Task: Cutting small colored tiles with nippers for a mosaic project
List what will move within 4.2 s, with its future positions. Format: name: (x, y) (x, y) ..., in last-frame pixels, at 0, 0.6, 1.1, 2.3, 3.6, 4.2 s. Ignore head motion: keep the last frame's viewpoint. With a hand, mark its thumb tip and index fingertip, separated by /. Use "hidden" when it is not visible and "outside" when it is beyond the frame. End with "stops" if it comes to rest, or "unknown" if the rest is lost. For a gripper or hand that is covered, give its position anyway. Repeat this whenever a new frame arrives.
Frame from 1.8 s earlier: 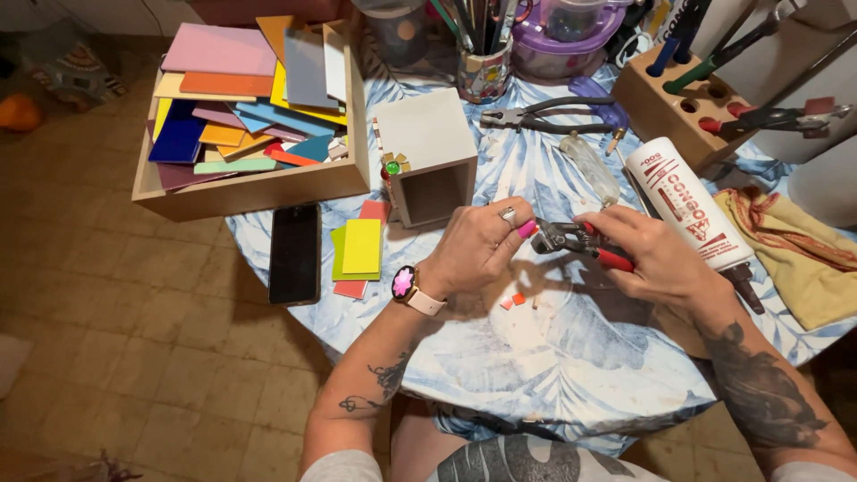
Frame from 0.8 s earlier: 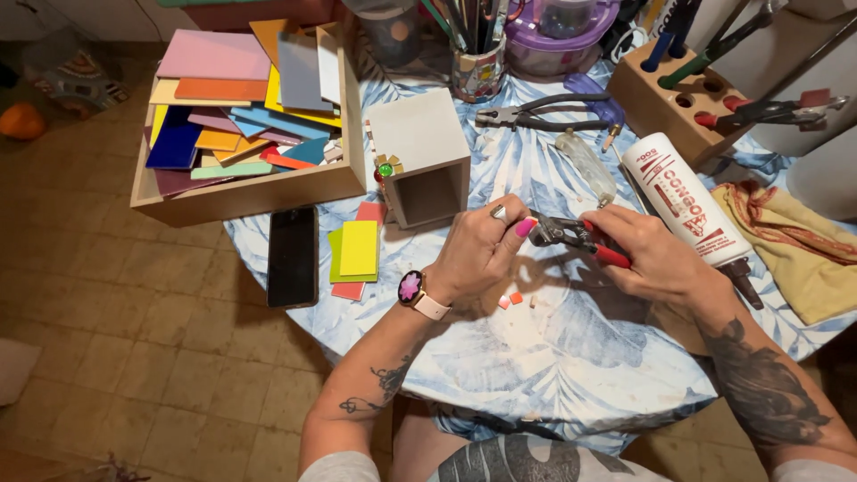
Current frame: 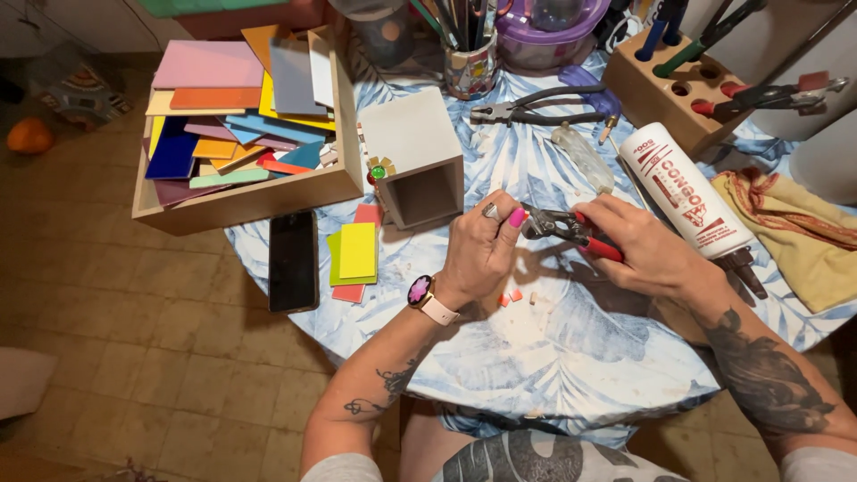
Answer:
right hand: (584, 252)/(571, 217) (589, 256)/(573, 217) (601, 254)/(585, 228) (596, 257)/(571, 211) (598, 256)/(576, 224) (602, 258)/(570, 207)

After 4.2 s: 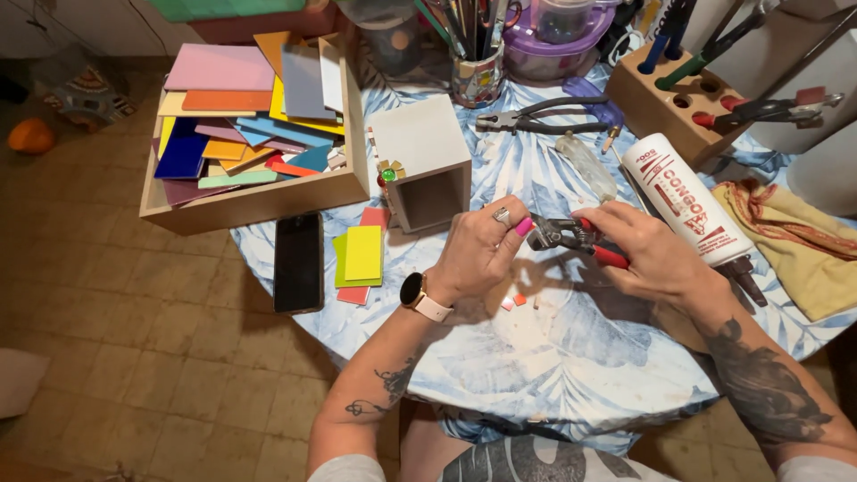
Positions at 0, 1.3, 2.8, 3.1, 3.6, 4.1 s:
right hand: (607, 264)/(576, 213) (602, 262)/(582, 230) (600, 263)/(579, 228) (601, 264)/(580, 227) (596, 266)/(580, 238) (592, 264)/(570, 220)

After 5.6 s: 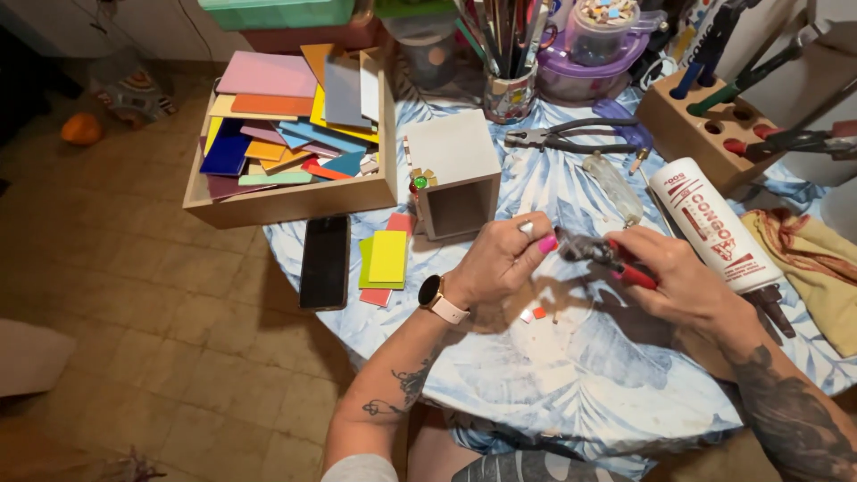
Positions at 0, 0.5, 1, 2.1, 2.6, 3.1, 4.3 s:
red-handled tile nippers: (604, 254) (639, 225) (633, 219) (603, 224) (636, 277) (620, 284) (601, 220)
left hand: (552, 240)/(537, 254) (566, 237)/(557, 235) (552, 219)/(558, 215) (546, 217)/(545, 210) (580, 267)/(569, 239) (581, 282)/(581, 257) (542, 217)/(542, 239)
right hand: (609, 277)/(599, 247) (625, 256)/(610, 242) (620, 251)/(599, 237) (602, 262)/(602, 267) (604, 277)/(601, 261) (587, 306)/(590, 264) (582, 274)/(582, 251)

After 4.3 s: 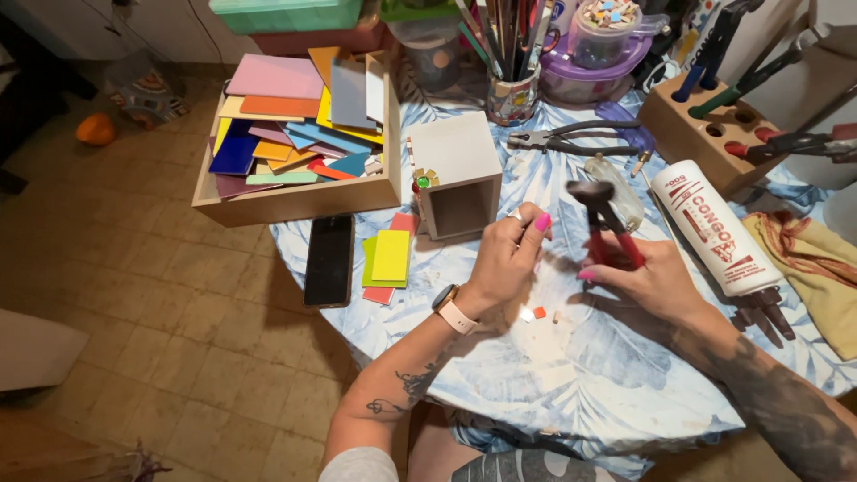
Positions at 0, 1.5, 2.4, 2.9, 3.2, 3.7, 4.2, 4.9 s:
red-handled tile nippers: (604, 224) (596, 255) (595, 257) (598, 247) (599, 245) (603, 243) (608, 241) (623, 226)
left hand: (544, 218)/(544, 241) (543, 231)/(530, 247) (545, 235)/(532, 248) (543, 222)/(534, 250) (521, 218)/(545, 246) (495, 209)/(546, 237) (520, 211)/(520, 267) (563, 236)/(575, 238)
right hand: (584, 277)/(585, 254) (611, 273)/(597, 241) (613, 276)/(600, 246) (624, 273)/(609, 239) (620, 271)/(607, 239) (621, 267)/(612, 236) (622, 265)/(615, 233) (623, 254)/(627, 222)

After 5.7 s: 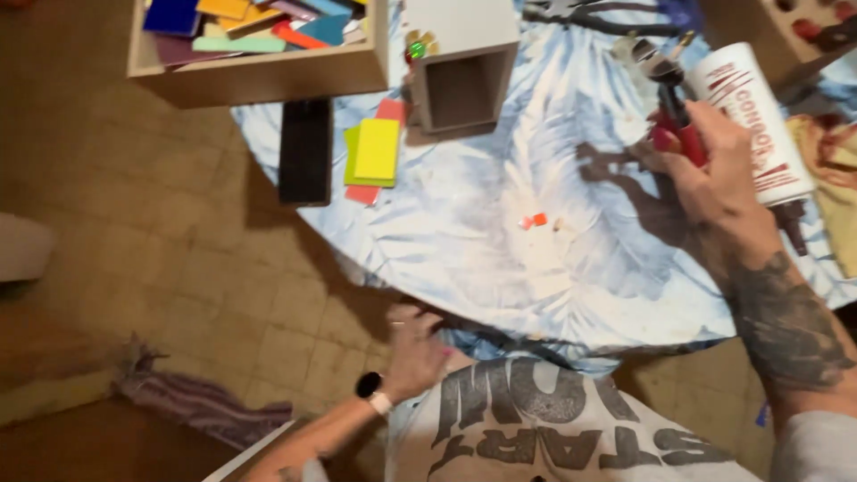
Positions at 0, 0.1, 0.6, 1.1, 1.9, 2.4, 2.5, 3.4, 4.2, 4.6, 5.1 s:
red-handled tile nippers: (672, 100) (662, 100) (639, 104) (629, 120) (649, 117) (651, 113) (651, 112) (652, 103) (674, 97) stops
left hand: (459, 338)/(457, 319) (474, 356)/(456, 341) (463, 352)/(441, 354) (457, 352)/(424, 383) (622, 127)/(612, 185) (592, 151)/(592, 147) (590, 144)/(589, 136) (563, 125)/(580, 105) (571, 128)/(581, 111) (587, 134)/(584, 113) (588, 128)/(572, 115)
right hand: (657, 147)/(659, 128) (645, 139)/(650, 136) (629, 145)/(633, 119) (627, 162)/(630, 120) (602, 177)/(614, 157) (612, 164)/(625, 131) (615, 165)/(626, 133) (616, 150)/(621, 123) (626, 143)/(636, 118) stops

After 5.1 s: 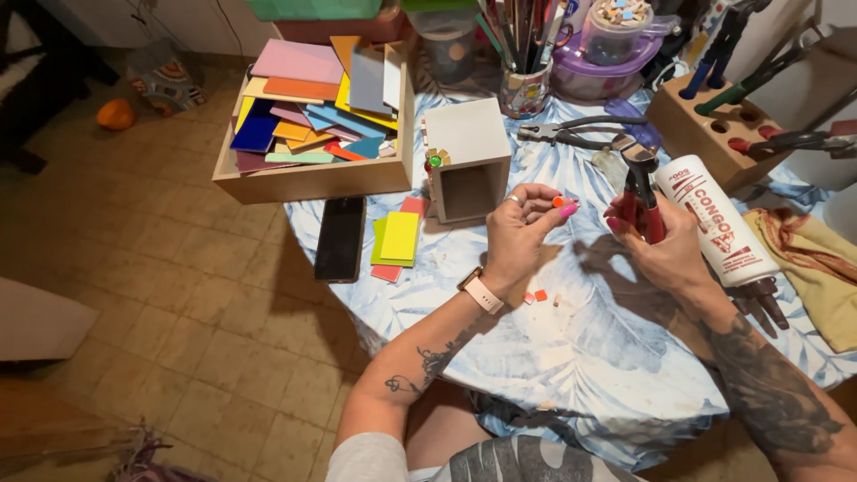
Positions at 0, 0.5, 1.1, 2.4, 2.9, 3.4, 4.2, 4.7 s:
red-handled tile nippers: (639, 187) (639, 185) (640, 188) (641, 186) (642, 202) (618, 212) (602, 221) (601, 223)
small square orange tile piece: (529, 297) (529, 297) (529, 297) (529, 300) (535, 251) (543, 195) (551, 204) (553, 206)
left hand: (572, 209)/(559, 199) (571, 209)/(554, 199) (572, 215)/(562, 204) (526, 303)/(530, 291) (559, 230)/(563, 221) (540, 197)/(538, 183) (545, 200)/(552, 193) (547, 203)/(555, 195)
right hand: (608, 222)/(615, 205) (608, 221)/(615, 204) (612, 221)/(616, 202) (611, 220)/(616, 202) (636, 227)/(622, 229) (631, 236)/(625, 217) (611, 242)/(610, 219) (614, 244)/(611, 223)

